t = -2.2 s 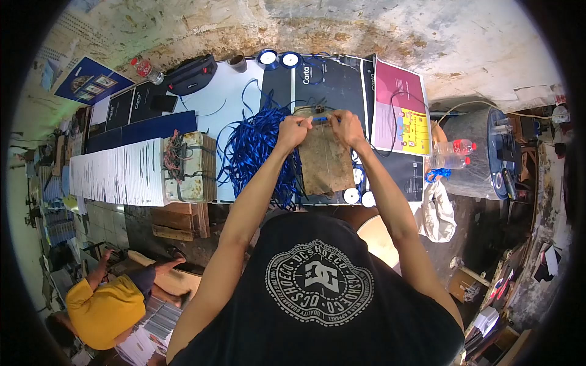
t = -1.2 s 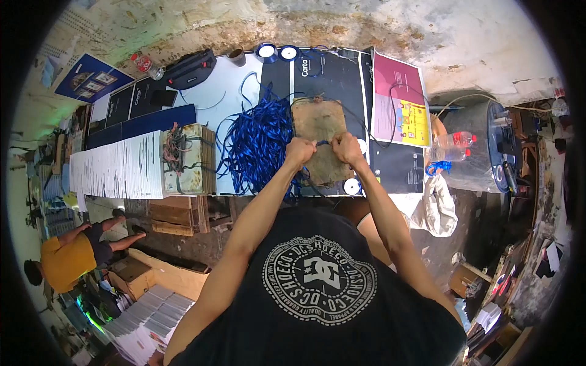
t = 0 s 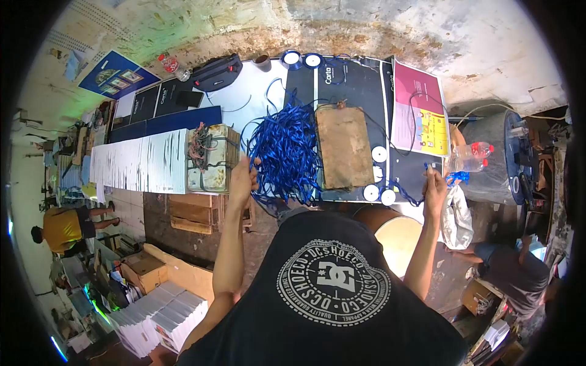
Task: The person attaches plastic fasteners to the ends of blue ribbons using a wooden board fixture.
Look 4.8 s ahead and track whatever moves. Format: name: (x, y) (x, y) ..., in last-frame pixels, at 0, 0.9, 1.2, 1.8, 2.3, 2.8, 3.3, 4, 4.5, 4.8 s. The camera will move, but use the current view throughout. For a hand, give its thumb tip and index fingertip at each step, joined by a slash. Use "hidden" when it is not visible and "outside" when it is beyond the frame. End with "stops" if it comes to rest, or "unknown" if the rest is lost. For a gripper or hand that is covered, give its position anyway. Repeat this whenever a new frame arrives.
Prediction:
bunch of blue ribbon strands: (425, 174) (413, 188) (343, 199) (353, 169) (344, 176) (316, 157) (314, 140) (303, 161) (331, 191) (341, 177)
left hand: (238, 153)/(259, 161) (218, 116)/(234, 113) (338, 183)/(349, 184) (343, 180)/(351, 171) (338, 171)/(349, 167) (271, 135)/(282, 125) (230, 118)/(237, 113) (229, 144)/(235, 142) (332, 196)/(333, 185) (333, 178)/(332, 184)
right hand: (430, 169)/(424, 176) (420, 185)/(412, 189) (335, 205)/(331, 201) (359, 177)/(350, 179) (348, 182)/(342, 177) (340, 182)/(344, 186) (376, 162)/(382, 174) (365, 178)/(367, 185) (336, 194)/(343, 199) (345, 179)/(354, 188)

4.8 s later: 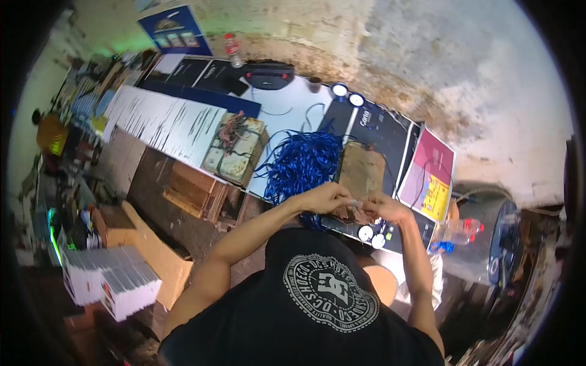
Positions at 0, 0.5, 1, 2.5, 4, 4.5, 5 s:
bunch of blue ribbon strands: (358, 204) (365, 171) (368, 156) (357, 198) (361, 184) (357, 207) (367, 186)
left hand: (352, 202)/(348, 208) (359, 168)/(352, 176) (364, 153)/(358, 160) (350, 195)/(346, 201) (355, 182)/(350, 183) (353, 203)/(346, 208) (364, 183)/(359, 187)
right hand: (360, 207)/(365, 217) (370, 177)/(372, 182) (376, 158)/(377, 162) (366, 200)/(365, 201) (369, 187)/(367, 188) (366, 210)/(365, 210) (377, 192)/(374, 193)

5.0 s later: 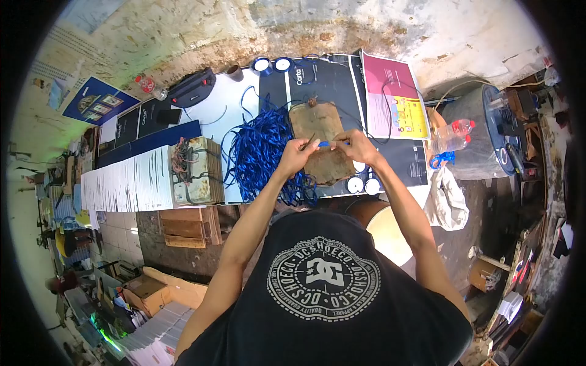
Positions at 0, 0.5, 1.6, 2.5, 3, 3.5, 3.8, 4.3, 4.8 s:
bunch of blue ribbon strands: (324, 144) (314, 115) (320, 138) (312, 109) (312, 106) (312, 106) (314, 112) (319, 132) (358, 154)
thin dark brown stick: (309, 142) (301, 112) (310, 134) (303, 105) (302, 103) (303, 103) (306, 105) (313, 127) hidden
left hand: (319, 143)/(318, 148) (306, 112)/(306, 117) (313, 136)/(309, 142) (305, 107)/(303, 111) (305, 106)/(302, 108) (306, 105)/(304, 109) (308, 109)/(303, 112) (313, 132)/(308, 134) (285, 154)/(286, 161)
right hand: (336, 144)/(335, 146) (322, 111)/(323, 113) (328, 136)/(330, 139) (323, 107)/(324, 106) (322, 104)/(322, 104) (321, 104)/(323, 105) (320, 107)/(322, 107) (326, 129)/(329, 130) (362, 150)/(363, 156)

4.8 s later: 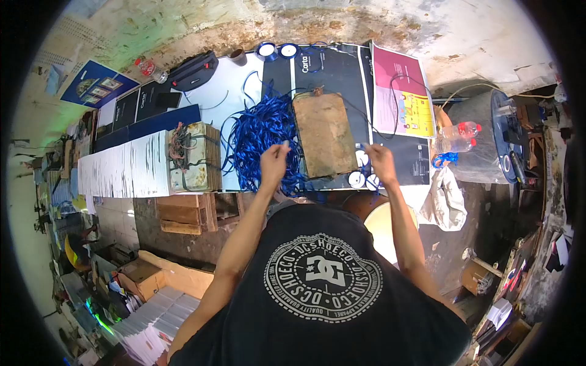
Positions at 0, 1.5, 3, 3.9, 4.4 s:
bunch of blue ribbon strands: (363, 149) (409, 133) (409, 174) (400, 169) (397, 170)
left hand: (287, 145)/(288, 151) (312, 145)/(307, 141) (393, 156)/(400, 151) (397, 172)/(402, 177) (376, 152)/(388, 148)
right hand: (367, 146)/(367, 152) (414, 133)/(404, 140) (418, 183)/(416, 182) (414, 178)/(412, 178) (400, 186)/(397, 189)

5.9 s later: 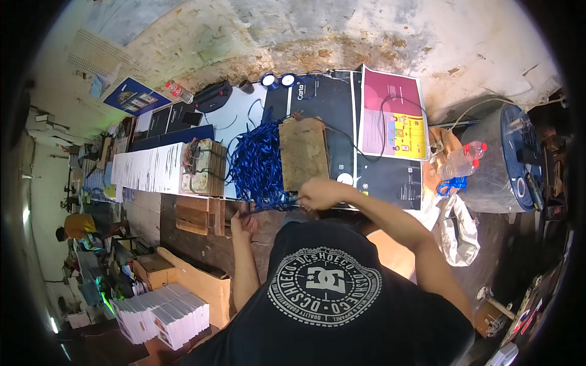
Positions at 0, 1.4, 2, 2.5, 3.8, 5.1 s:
bunch of blue ribbon strands: (270, 208) (289, 127) (293, 120) (294, 121) (296, 127) (298, 130)
left hand: (234, 211)/(239, 209) (282, 127)/(281, 139) (287, 122)/(285, 133) (287, 122)/(285, 132) (290, 127)/(289, 133) (293, 131)/(292, 137)
right hand: (302, 205)/(306, 205) (299, 125)/(301, 127) (302, 118)/(305, 123) (303, 119)/(305, 124) (303, 124)/(305, 125) (301, 127)/(304, 131)

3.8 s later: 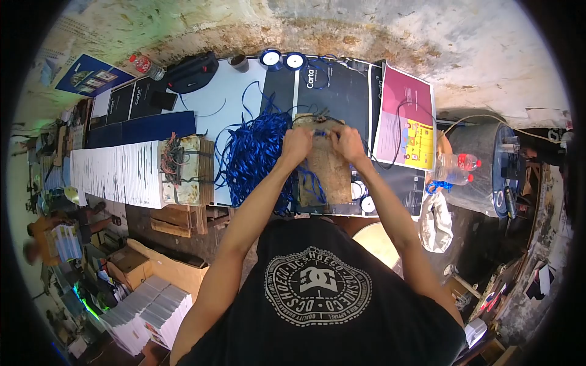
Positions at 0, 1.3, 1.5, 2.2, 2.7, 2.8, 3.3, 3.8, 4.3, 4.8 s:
bunch of blue ribbon strands: (320, 133) (319, 135) (335, 149) (398, 168) (416, 172) (413, 170) (423, 178) (407, 194) (397, 198) (397, 202)
thin dark brown stick: hidden hidden hidden hidden (157, 120) (151, 134) (158, 108) (375, 181) (361, 189) hidden
left hand: (312, 132)/(308, 138) (311, 135)/(308, 140) (301, 147)/(299, 156) (240, 137)/(243, 144) (169, 118)/(178, 117) (166, 134)/(171, 130) (179, 108)/(179, 110) (392, 206)/(392, 186) (388, 210)/(396, 187) (396, 196)/(397, 190)
right hand: (332, 132)/(331, 132) (327, 134)/(328, 138) (337, 148)/(341, 152) (403, 168)/(397, 176) (422, 173)/(414, 180) (419, 172)/(411, 179) (428, 181)/(419, 185) (417, 197)/(403, 203) (409, 205)/(396, 213) (394, 209)/(388, 211)

